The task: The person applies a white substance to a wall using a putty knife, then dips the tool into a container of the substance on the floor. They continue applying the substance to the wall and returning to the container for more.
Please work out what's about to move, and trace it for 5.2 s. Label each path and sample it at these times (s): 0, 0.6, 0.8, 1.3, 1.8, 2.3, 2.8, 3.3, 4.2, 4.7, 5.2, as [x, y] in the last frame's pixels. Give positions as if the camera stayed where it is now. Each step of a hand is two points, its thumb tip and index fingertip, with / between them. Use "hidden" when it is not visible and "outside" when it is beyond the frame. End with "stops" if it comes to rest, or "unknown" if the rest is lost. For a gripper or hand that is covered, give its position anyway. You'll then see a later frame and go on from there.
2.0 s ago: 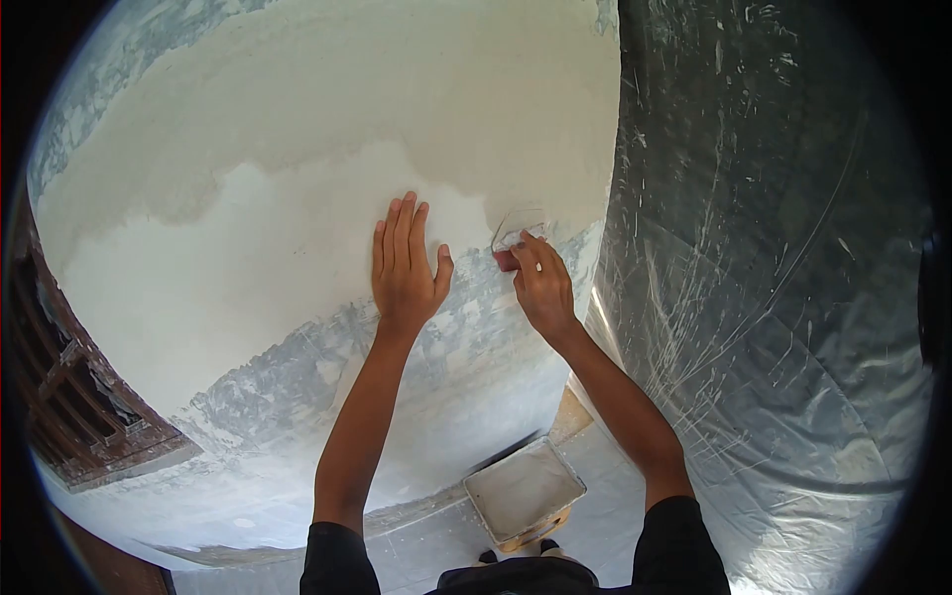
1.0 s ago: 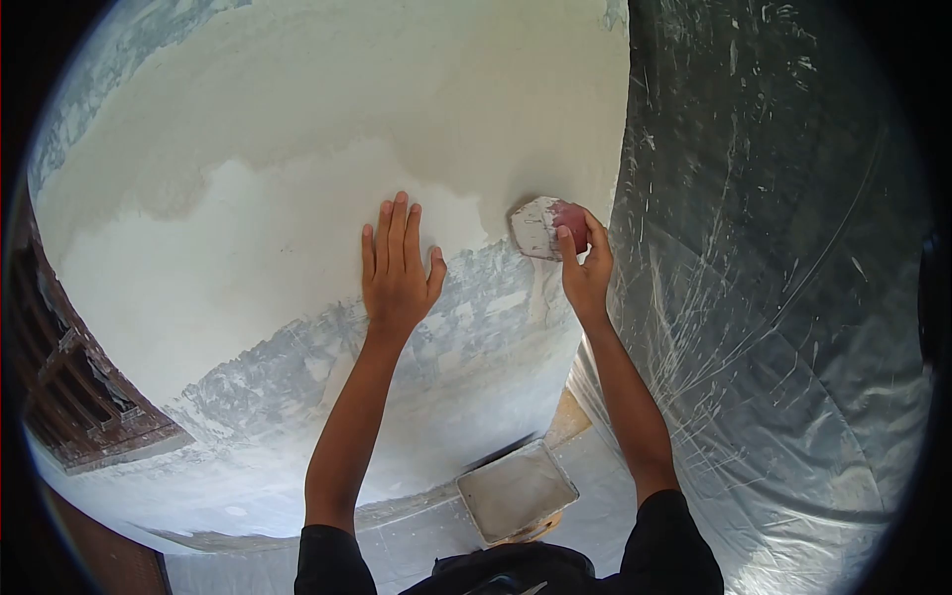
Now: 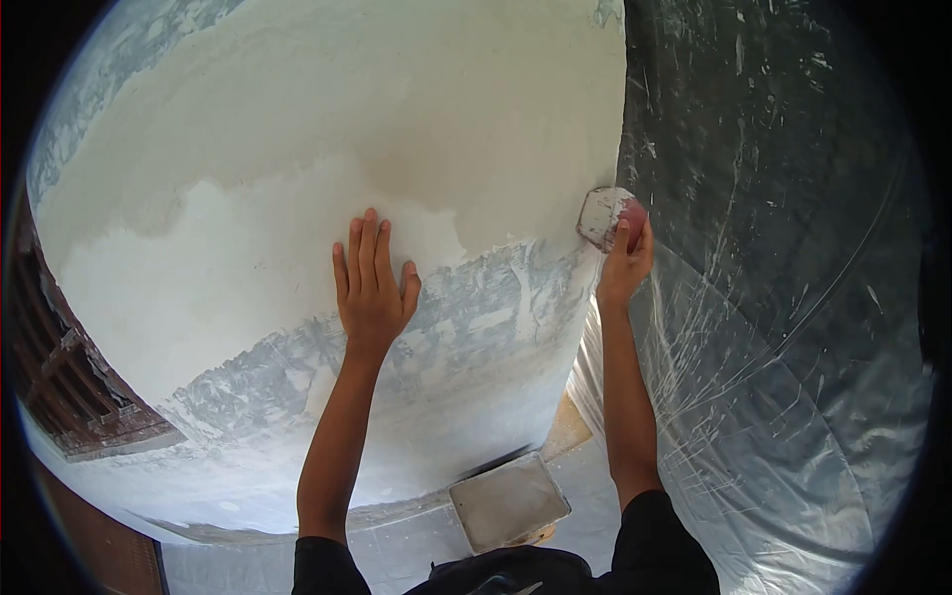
putty knife with red grip: [611, 219] [507, 234] [523, 227] [536, 223] [533, 237] [555, 231] [576, 230] [550, 236] [595, 202] [605, 211] [614, 224]
right hand: [619, 221]/[634, 209] [523, 231]/[535, 204] [531, 232]/[544, 203] [547, 227]/[563, 205] [541, 240]/[558, 215] [568, 236]/[585, 218] [583, 233]/[596, 214] [565, 238]/[580, 220] [599, 204]/[612, 190] [612, 214]/[623, 202] [622, 226]/[633, 215]

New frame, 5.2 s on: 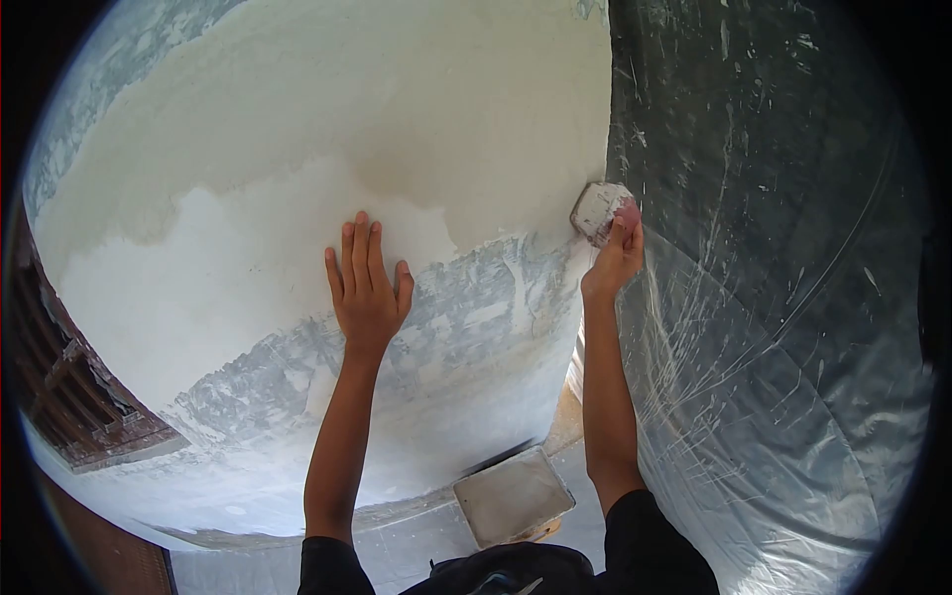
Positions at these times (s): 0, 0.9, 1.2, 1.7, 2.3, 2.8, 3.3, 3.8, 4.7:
putty knife with red grip: [605, 214] [612, 214] [624, 221] [587, 196] [602, 196] [572, 215] [618, 222] [610, 224] [601, 233]
right hand: [614, 215]/[625, 204] [618, 217]/[630, 203] [632, 222]/[643, 210] [601, 196]/[610, 180] [612, 199]/[620, 184] [597, 217]/[607, 201] [624, 224]/[633, 213] [617, 228]/[626, 213] [614, 235]/[623, 224]

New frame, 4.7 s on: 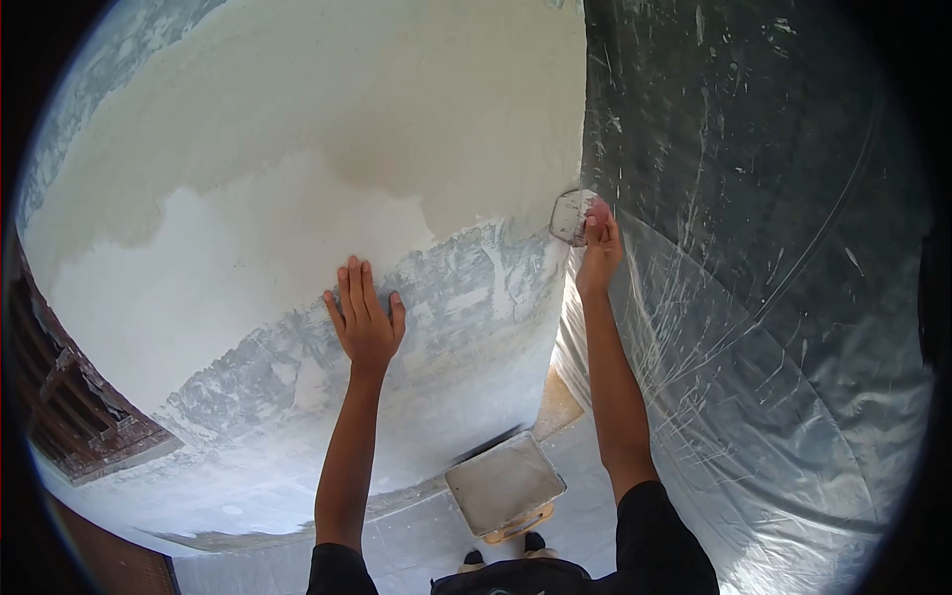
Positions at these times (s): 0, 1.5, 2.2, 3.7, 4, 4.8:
putty knife with red grip: [579, 217] [610, 231] [523, 400] [494, 513] [496, 512] [514, 501]
right hand: [592, 219]/[601, 208] [620, 235]/[625, 224] [535, 400]/[538, 387] [499, 510]/[493, 508] [503, 508]/[495, 507] [512, 491]/[510, 491]

